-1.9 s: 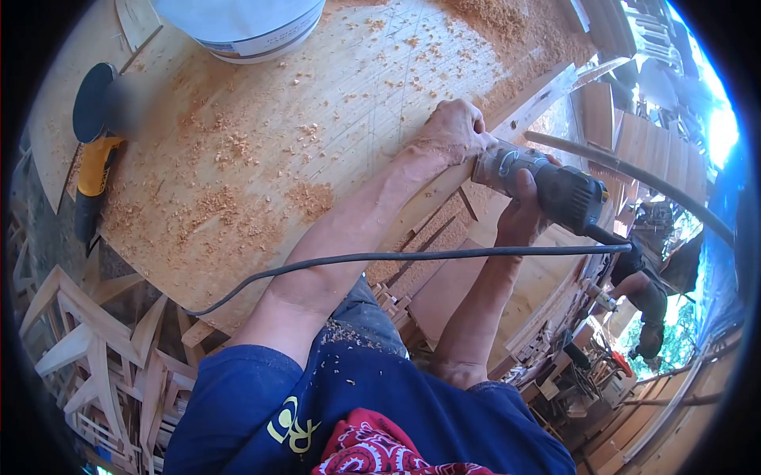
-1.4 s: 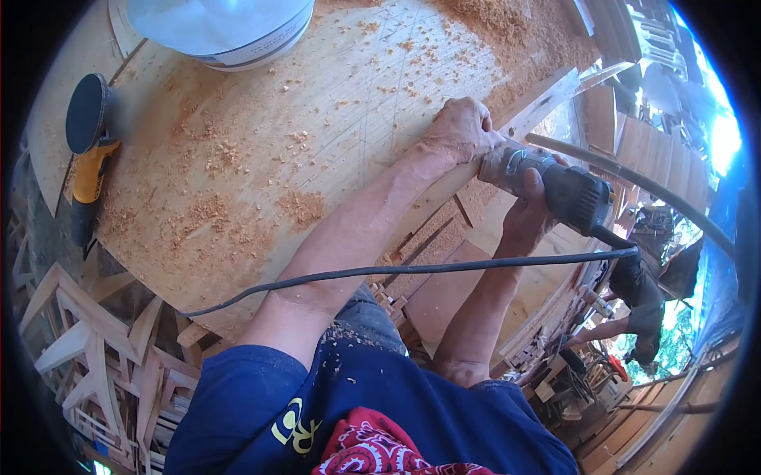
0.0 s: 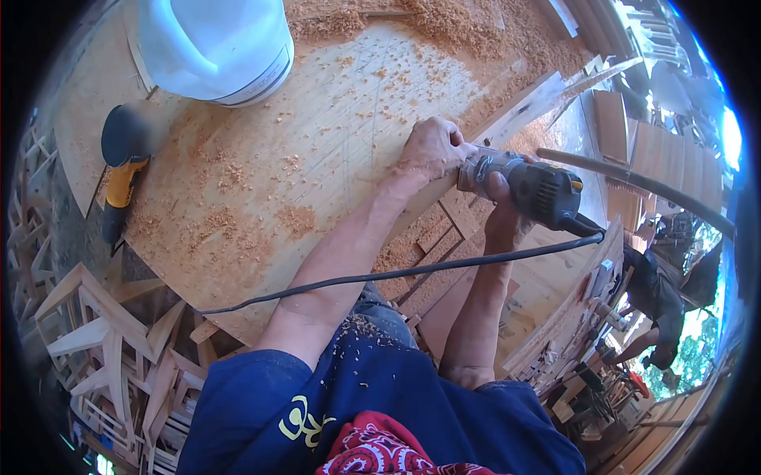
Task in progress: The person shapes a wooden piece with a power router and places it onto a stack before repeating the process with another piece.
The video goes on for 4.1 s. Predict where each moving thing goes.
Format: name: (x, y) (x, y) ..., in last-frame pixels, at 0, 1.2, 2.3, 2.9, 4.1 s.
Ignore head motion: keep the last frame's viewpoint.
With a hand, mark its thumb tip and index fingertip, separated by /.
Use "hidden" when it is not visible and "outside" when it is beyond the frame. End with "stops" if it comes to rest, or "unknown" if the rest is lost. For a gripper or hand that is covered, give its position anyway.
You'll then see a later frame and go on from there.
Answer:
gray corded trim router: (527, 188) (562, 173) (556, 154) (566, 141) (588, 115)
long wooden piece with a hole: (461, 164) (484, 148) (481, 145) (485, 141) (493, 139)
left hand: (471, 153)/(457, 150) (508, 141)/(489, 132) (502, 127)/(491, 124) (516, 115)/(505, 113) (542, 94)/(531, 91)
right hand: (493, 178)/(527, 160) (532, 165)/(562, 144) (529, 148)/(558, 131) (544, 133)/(568, 121) (571, 105)/(588, 100)

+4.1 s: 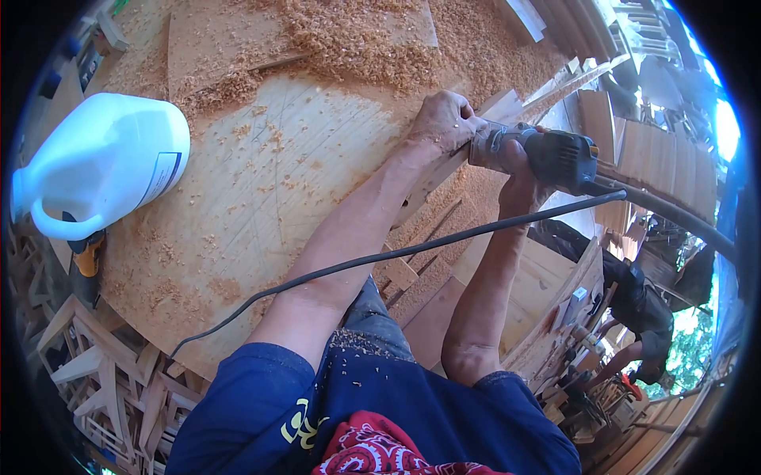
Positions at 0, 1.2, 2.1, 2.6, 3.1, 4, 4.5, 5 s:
gray corded trim router: (540, 156) (561, 124) (575, 203) (541, 271) (546, 329) (458, 454) (457, 458) (452, 446)
long wooden piece with a hole: (419, 190) (444, 163) (439, 176) (402, 205) (432, 254) (525, 328) (457, 250) (315, 214)
left hand: (484, 126)/(472, 122) (514, 99)/(502, 94) (459, 191)/(440, 130) (384, 242)/(382, 194) (434, 280)/(438, 221) (521, 333)/(549, 324) (445, 250)/(472, 251) (316, 210)/(331, 202)
right hand: (514, 145)/(544, 131) (542, 113)/(565, 105) (549, 196)/(578, 185) (515, 274)/(534, 258) (515, 337)/(549, 302) (429, 453)/(462, 438) (426, 464)/(459, 446) (424, 454)/(461, 435)

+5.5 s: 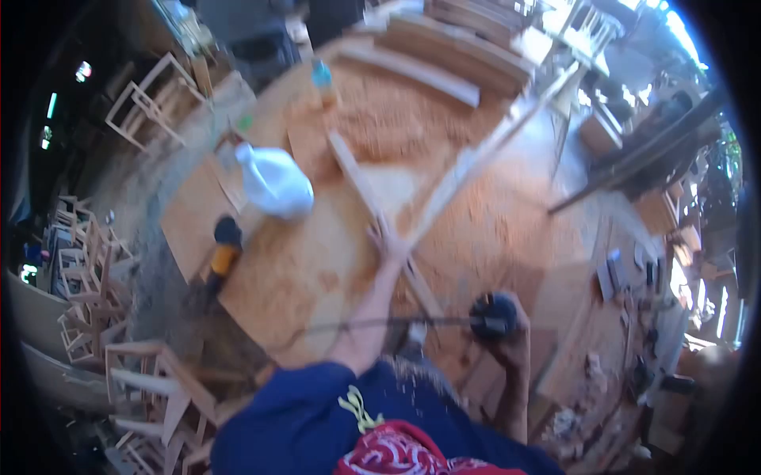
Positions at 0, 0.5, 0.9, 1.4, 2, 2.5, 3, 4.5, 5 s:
gray corded trim router: (495, 316) (495, 309) (489, 306) (480, 305) (407, 319) (375, 342) (363, 334) (353, 322) (359, 310)
long wooden piece with a hole: (388, 235) (390, 238) (419, 236) (420, 218) (400, 236) (385, 251) (372, 258) stops
left hand: (403, 240)/(379, 213) (393, 260)/(396, 238) (414, 259)/(426, 243) (419, 237)/(432, 217) (363, 308)/(362, 270) (354, 318)/(352, 280) (348, 317)/(348, 299) (346, 303)/(348, 299) (352, 292)/(350, 290)
right hand: (471, 331)/(490, 303) (473, 326)/(493, 292) (465, 322)/(484, 291) (458, 316)/(478, 289) (384, 327)/(404, 300) (354, 344)/(372, 324) (341, 334)/(364, 316) (333, 322)/(355, 305) (340, 312)/(362, 293)

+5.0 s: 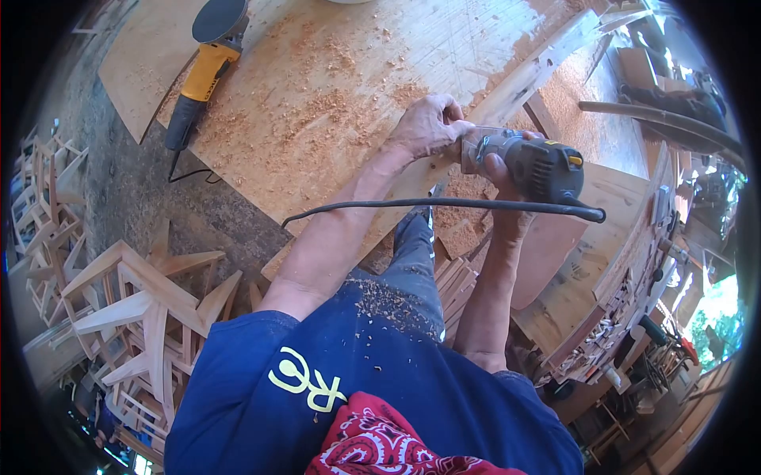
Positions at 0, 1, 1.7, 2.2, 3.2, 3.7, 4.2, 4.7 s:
gray corded trim router: (527, 164) (553, 135) (570, 112) (578, 97) (588, 82) (580, 103) (586, 86) (591, 80)
long wooden piece with a hole: (523, 81) (530, 71) (530, 71) (530, 69) (529, 64) (526, 72) stops
left hand: (470, 127)/(460, 124) (493, 104)/(485, 103) (510, 88)/(502, 85) (523, 74)/(514, 73) (538, 60)/(527, 60) (525, 80)/(515, 76) (534, 67)/(523, 67) (540, 61)/(529, 61)
right hand: (489, 160)/(530, 135) (517, 126)/(551, 107) (539, 100)/(568, 88) (550, 89)/(580, 76) (566, 73)/(588, 63) (549, 97)/(580, 80) (560, 78)/(585, 67) (569, 72)/(587, 61)

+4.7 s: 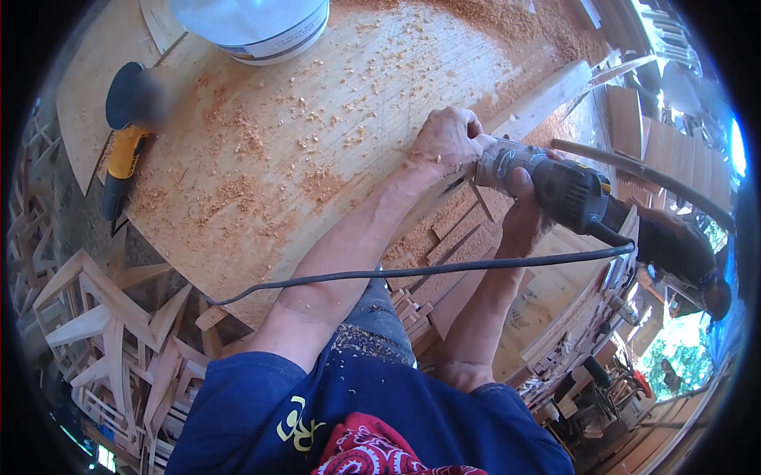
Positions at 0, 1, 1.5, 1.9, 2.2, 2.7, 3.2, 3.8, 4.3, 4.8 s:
gray corded trim router: (548, 185) (585, 188) (579, 170) (580, 162) (579, 157) (582, 150) (589, 139) (600, 123) (609, 110) (617, 98)
long wooden piece with a hole: (478, 154) (512, 142) (501, 137) (502, 135) (503, 134) (505, 137) (503, 138) (505, 135) (508, 131) (521, 122)
left hand: (491, 144)/(478, 140) (526, 140)/(504, 121) (527, 129)/(508, 118) (523, 122)/(508, 117) (520, 117)/(507, 114) (525, 110)/(515, 110) (536, 102)/(527, 100) (550, 88)/(542, 89) (565, 79)/(556, 79) (575, 71)/(568, 70)
right hand: (520, 174)/(554, 154) (554, 170)/(590, 160) (556, 160)/(581, 148) (558, 150)/(584, 136) (554, 144)/(582, 131) (557, 139)/(582, 125) (568, 126)/(594, 118) (582, 113)/(606, 107) (595, 101)/(613, 95) (604, 89)/(621, 85)

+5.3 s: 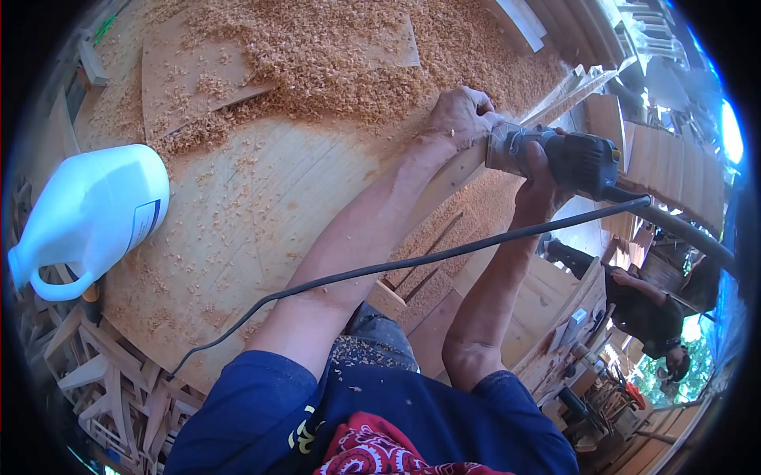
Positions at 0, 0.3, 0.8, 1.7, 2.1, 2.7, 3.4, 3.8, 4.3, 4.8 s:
gray corded trim router: (556, 158) (564, 148) (578, 143) (430, 439) (422, 456) (421, 444) (342, 458) (273, 447) (268, 431) (262, 429)
long wooden piece with a hole: (416, 209) (425, 203) (433, 193) (346, 295) (342, 313) (354, 296) (324, 317) (270, 370) (274, 354) (273, 349)
left hand: (500, 121)/(492, 118) (509, 114)/(500, 111) (520, 100)/(501, 83) (301, 349)/(305, 320) (297, 373)/(297, 322) (316, 341)/(312, 312) (288, 348)/(277, 304) (239, 380)/(241, 353) (254, 376)/(254, 344) (249, 367)/(254, 347)
right hand: (535, 148)/(564, 137) (543, 134)/(571, 125) (559, 129)/(586, 123) (392, 437)/(443, 419) (382, 455)/(427, 437) (386, 444)/(422, 427) (309, 450)/(340, 446) (249, 438)/(273, 435) (247, 420)/(269, 421) (240, 415)/(260, 416)

